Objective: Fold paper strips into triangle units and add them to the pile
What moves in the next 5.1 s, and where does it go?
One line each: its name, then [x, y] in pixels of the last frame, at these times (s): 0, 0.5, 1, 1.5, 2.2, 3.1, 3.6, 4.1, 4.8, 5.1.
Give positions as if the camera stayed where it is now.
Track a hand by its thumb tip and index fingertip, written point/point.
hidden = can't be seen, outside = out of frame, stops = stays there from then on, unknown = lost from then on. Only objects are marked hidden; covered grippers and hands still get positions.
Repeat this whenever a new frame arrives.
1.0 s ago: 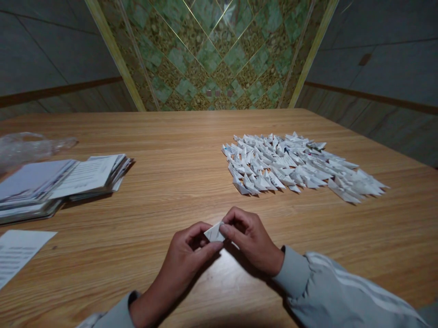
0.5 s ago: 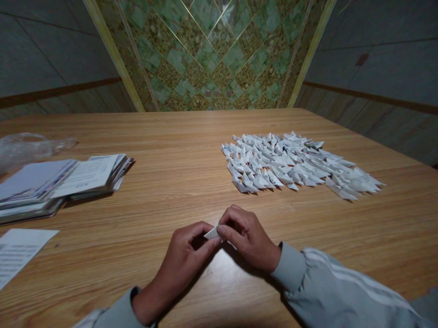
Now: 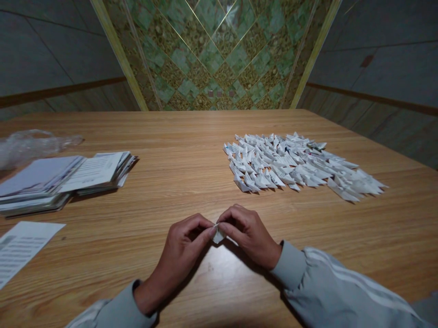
folded white paper boat: [218, 235] [217, 237] [214, 213] [215, 220] [217, 223] [215, 220] [213, 216] [211, 213] [307, 190] [351, 207]
left hand: [217, 228]/[216, 239] [217, 227]/[217, 239] [200, 207]/[196, 212] [201, 213]/[198, 218] [215, 223]/[202, 218] [217, 224]/[215, 229] [211, 219]/[209, 223] [207, 215]/[205, 219] [211, 214]/[210, 212] [209, 215]/[209, 214]
right hand: [219, 224]/[219, 229] [217, 225]/[221, 231] [233, 208]/[233, 211] [217, 230]/[223, 230] [221, 224]/[225, 220] [220, 226]/[229, 232] [224, 219]/[226, 226] [228, 218]/[230, 220] [324, 198]/[323, 203] [368, 214]/[368, 221]

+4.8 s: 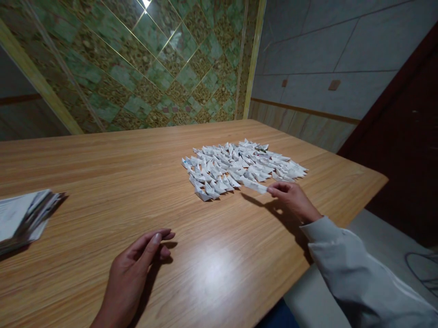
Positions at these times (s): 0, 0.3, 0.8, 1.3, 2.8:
folded white paper boat: [254, 186] [287, 191] [279, 183] stops
right hand: [265, 189]/[268, 193] [296, 192]/[299, 198] [284, 187]/[286, 190] [286, 187]/[289, 190] [277, 176]/[279, 178]

